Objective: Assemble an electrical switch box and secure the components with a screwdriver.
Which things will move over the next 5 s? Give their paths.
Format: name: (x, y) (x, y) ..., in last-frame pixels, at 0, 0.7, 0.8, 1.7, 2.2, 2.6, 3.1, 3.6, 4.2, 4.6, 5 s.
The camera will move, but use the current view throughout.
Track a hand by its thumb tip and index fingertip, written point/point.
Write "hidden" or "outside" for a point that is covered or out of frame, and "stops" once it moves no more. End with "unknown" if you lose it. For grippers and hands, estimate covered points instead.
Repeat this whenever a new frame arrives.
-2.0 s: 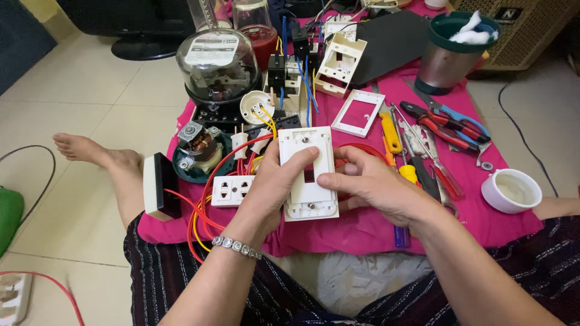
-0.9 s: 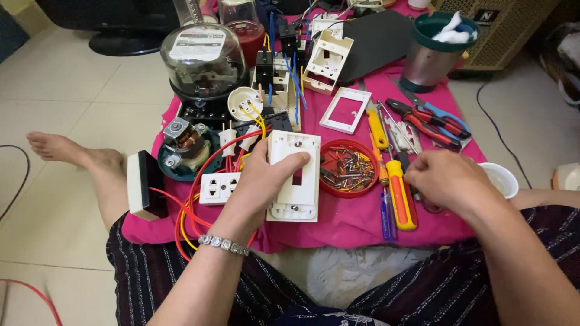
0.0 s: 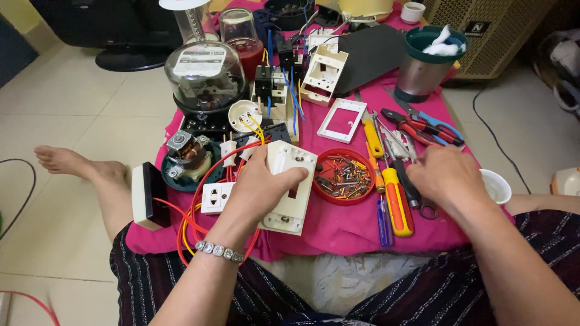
long red-handled screwdriver: (409, 158) (413, 206) (412, 206) (408, 207) (409, 205) (406, 211) (405, 213) (406, 207) stops
left hand: (300, 173)/(283, 159) (295, 183)/(279, 162) stops
right hand: (416, 169)/(429, 169) (423, 229)/(413, 211) (421, 228)/(411, 211) (416, 228)/(408, 213) (416, 228)/(405, 209) (409, 232)/(411, 215) (409, 231)/(411, 214) (412, 226)/(412, 217) (415, 219)/(416, 221) (415, 215)/(417, 215) (413, 217)/(415, 215)

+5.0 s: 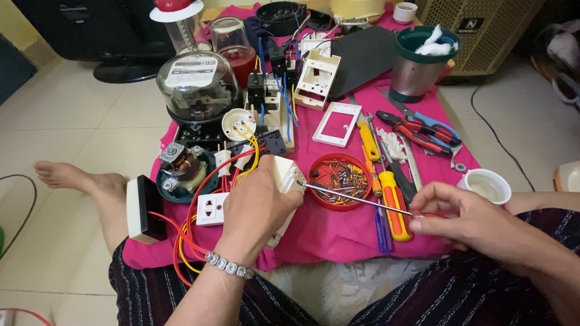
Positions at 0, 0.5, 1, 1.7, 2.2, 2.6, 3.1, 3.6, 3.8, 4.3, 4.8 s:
right hand: (413, 222)/(416, 220) (415, 221)/(414, 223) (414, 214)/(414, 225) (412, 221)/(409, 216) (412, 221)/(410, 216) (413, 221)/(407, 221) (409, 225)/(411, 225) (408, 216)/(409, 231) (412, 211)/(404, 238) (408, 227)/(407, 227) (407, 220)/(409, 234)

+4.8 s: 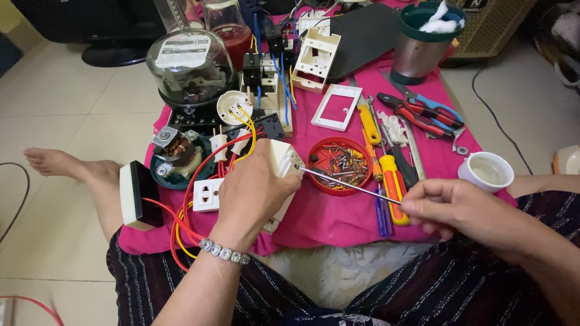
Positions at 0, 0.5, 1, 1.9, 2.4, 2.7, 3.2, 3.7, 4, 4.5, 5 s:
long red-handled screwdriver: (396, 202) (397, 201) (397, 205) (397, 205) (399, 196) (397, 199) (396, 195) (396, 192) (395, 198) (395, 197) (397, 189)
right hand: (406, 204)/(408, 218) (408, 199)/(411, 222) (409, 196)/(404, 226) (407, 207)/(404, 221) (408, 209)/(405, 203) (404, 207)/(397, 195) (406, 208)/(406, 201) (409, 202)/(405, 202) (404, 207)/(401, 209) (406, 205)/(404, 208) (410, 201)/(401, 198)

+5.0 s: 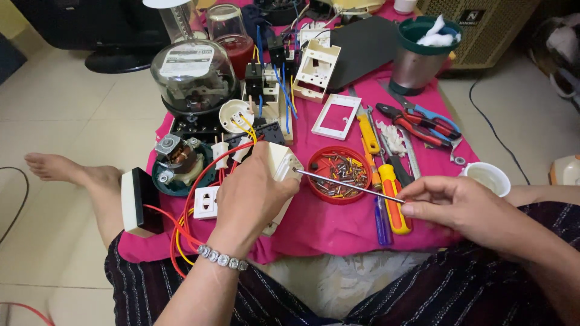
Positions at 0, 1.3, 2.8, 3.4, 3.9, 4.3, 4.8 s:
white switch box with faceplate: (278, 187) (277, 173) (285, 167) (284, 166) (282, 165) (285, 162) (284, 166)
long red-handled screwdriver: (395, 199) (395, 208) (405, 215) (401, 209) (401, 207) (402, 213) (399, 217)
left hand: (292, 181)/(268, 160) (291, 177)/(269, 152) (301, 174)/(279, 146) (300, 174)/(277, 149) (298, 170)/(275, 142) (300, 170)/(277, 134) (299, 175)/(279, 140)
right hand: (409, 211)/(400, 207) (408, 200)/(397, 218) (414, 202)/(410, 225) (415, 204)/(390, 212) (412, 205)/(385, 206) (422, 198)/(394, 211) (408, 213)/(378, 210)

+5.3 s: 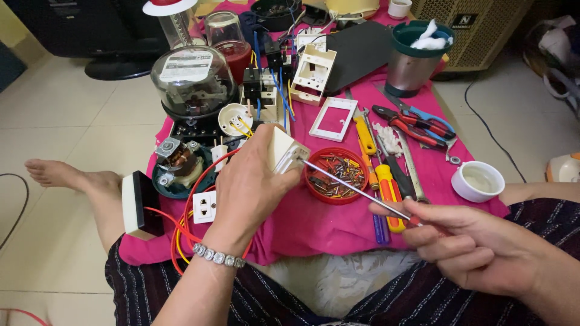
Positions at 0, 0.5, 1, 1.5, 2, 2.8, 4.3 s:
white switch box with faceplate: (283, 161) (283, 162) (284, 160) (289, 173) (302, 172) (300, 159) (328, 192)
long red-handled screwdriver: (398, 213) (396, 216) (398, 218) (389, 171) (348, 179) (355, 186) (357, 173)
left hand: (296, 172)/(275, 134) (297, 172)/(278, 136) (297, 171)/(277, 132) (296, 154)/(278, 133) (304, 151)/(291, 135) (287, 150)/(255, 130) (357, 174)/(314, 151)
right hand: (417, 201)/(390, 209) (396, 213)/(372, 209) (405, 205)/(368, 205) (387, 186)/(387, 203) (332, 196)/(326, 170) (336, 195)/(329, 174) (352, 177)/(343, 164)

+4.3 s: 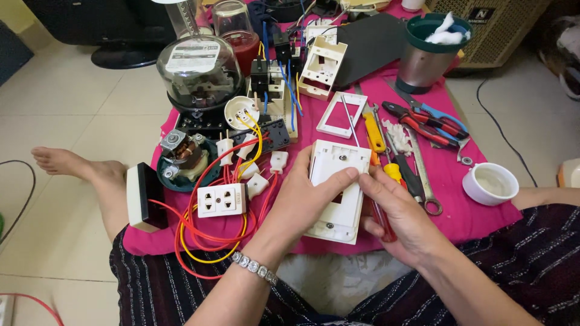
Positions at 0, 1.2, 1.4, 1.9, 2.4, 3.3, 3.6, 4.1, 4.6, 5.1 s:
white switch box with faceplate: (335, 191) (329, 195) (306, 183) (283, 167) (286, 165) (293, 158) stops
long red-handled screwdriver: (366, 172) (366, 174) (376, 176) (379, 205) (380, 210) (397, 216) (400, 221) (398, 216) stops
left hand: (367, 175)/(322, 149) (349, 181)/(324, 155) (327, 168)/(300, 146) (294, 157)/(276, 139) (299, 158)/(280, 138) (308, 167)/(286, 145) stops
right hand: (361, 176)/(351, 162) (354, 176)/(345, 160) (365, 182)/(358, 162) (394, 236)/(378, 206) (396, 242)/(381, 211) (418, 239)/(401, 225) (415, 242)/(413, 234) (416, 237)/(420, 232) (420, 235)/(424, 233) (421, 233)/(418, 233)

